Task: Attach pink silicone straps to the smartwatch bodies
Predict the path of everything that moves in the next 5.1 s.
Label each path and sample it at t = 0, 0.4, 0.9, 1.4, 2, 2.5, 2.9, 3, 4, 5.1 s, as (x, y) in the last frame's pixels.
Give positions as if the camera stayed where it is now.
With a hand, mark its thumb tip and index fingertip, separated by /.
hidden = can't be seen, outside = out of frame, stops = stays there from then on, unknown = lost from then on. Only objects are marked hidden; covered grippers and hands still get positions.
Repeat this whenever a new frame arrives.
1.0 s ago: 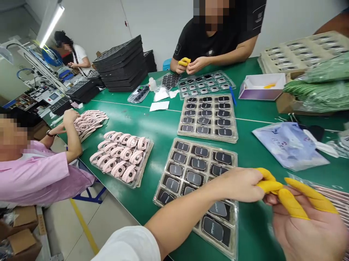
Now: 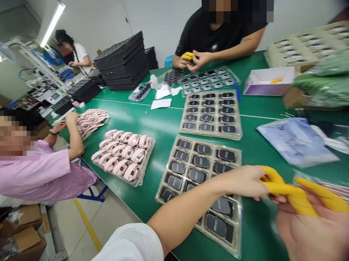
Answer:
left hand: (278, 196)/(278, 190) (288, 187)/(277, 185) (285, 183)/(274, 183) (277, 179)/(268, 181) (255, 178)/(259, 176) (261, 177)/(263, 179) (281, 184)/(275, 187) (280, 183)/(276, 187) (271, 184)/(271, 188) (259, 184)/(263, 189)
right hand: (277, 183)/(290, 181) (293, 183)/(293, 177) (283, 181)/(290, 173) (280, 183)/(291, 176) (269, 186)/(267, 174) (272, 187)/(270, 176) (279, 187)/(285, 177) (273, 186)/(288, 176) (283, 184)/(288, 175) (275, 182)/(273, 173)

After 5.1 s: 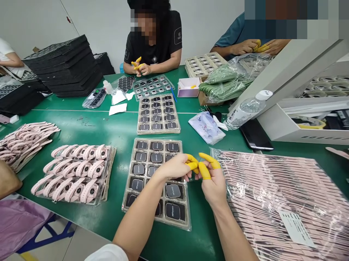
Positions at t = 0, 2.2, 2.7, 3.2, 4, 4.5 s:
clear bag of pink straps: (284, 210) (284, 210) (284, 210) (284, 210) (284, 210) (288, 224)
left hand: (193, 167)/(196, 170) (203, 181)/(202, 180) (213, 175)/(208, 172) (224, 178)/(216, 168) (204, 169)/(203, 157) (217, 181)/(204, 167)

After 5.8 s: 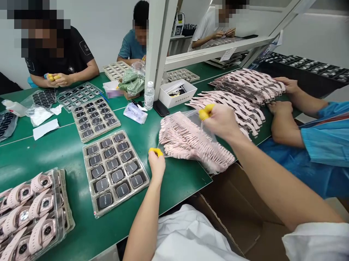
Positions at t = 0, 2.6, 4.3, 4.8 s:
clear bag of pink straps: (194, 141) (186, 145) (197, 145) (197, 145)
stack of trays of pink watches: (234, 110) (234, 110) (232, 109) (211, 118)
right hand: (201, 115)/(206, 120) (201, 155)/(196, 149) (261, 102)/(251, 111) (246, 111)/(234, 118)

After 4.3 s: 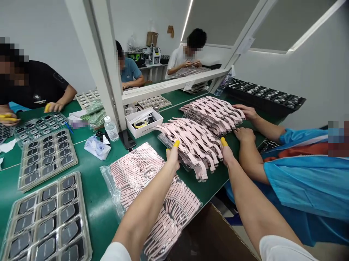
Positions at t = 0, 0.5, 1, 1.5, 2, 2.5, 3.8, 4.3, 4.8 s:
stack of trays of pink watches: (192, 145) (169, 157) (171, 154) stops
open cardboard box: (213, 236) (213, 236) (213, 236) (213, 236) (213, 236) (213, 236) (203, 237) outside outside
left hand: (179, 140)/(174, 146) (150, 154)/(152, 158) (142, 179)/(141, 167) (143, 183)/(144, 169) (143, 180)/(144, 169) (140, 177)/(143, 170) outside outside outside/(201, 233)
right hand: (221, 135)/(214, 143) (208, 144)/(200, 150) (204, 126)/(206, 122) (198, 110)/(201, 109) unknown

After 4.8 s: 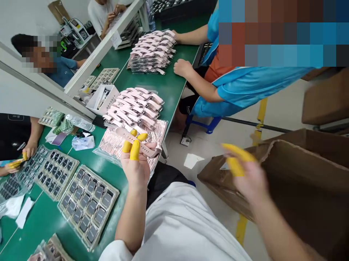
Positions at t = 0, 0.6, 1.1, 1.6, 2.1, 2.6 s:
smartwatch with pink strap: (139, 144) (146, 123) (155, 101) (154, 99) (145, 107) (142, 106)
left hand: (138, 141)/(135, 132) (136, 113)/(138, 106) (148, 108)/(152, 96) (148, 109)/(153, 96) (149, 106)/(148, 93) (137, 99)/(141, 95)

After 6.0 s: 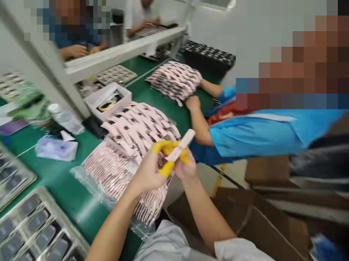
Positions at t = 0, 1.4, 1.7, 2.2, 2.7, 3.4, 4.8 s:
smartwatch with pink strap: (177, 151) (188, 138) (187, 139) (187, 138) (189, 138) (175, 138) (184, 141)
left hand: (176, 159)/(177, 143) (179, 151)/(187, 142) (177, 151)/(187, 142) (175, 151)/(186, 142) (179, 150)/(187, 142) (180, 128)/(172, 136) (187, 143)/(181, 135)
right hand: (163, 149)/(158, 144) (188, 141)/(183, 137) (187, 140)/(183, 137) (189, 139)/(184, 136) (189, 140)/(182, 137) (172, 144)/(173, 143) (188, 145)/(177, 140)

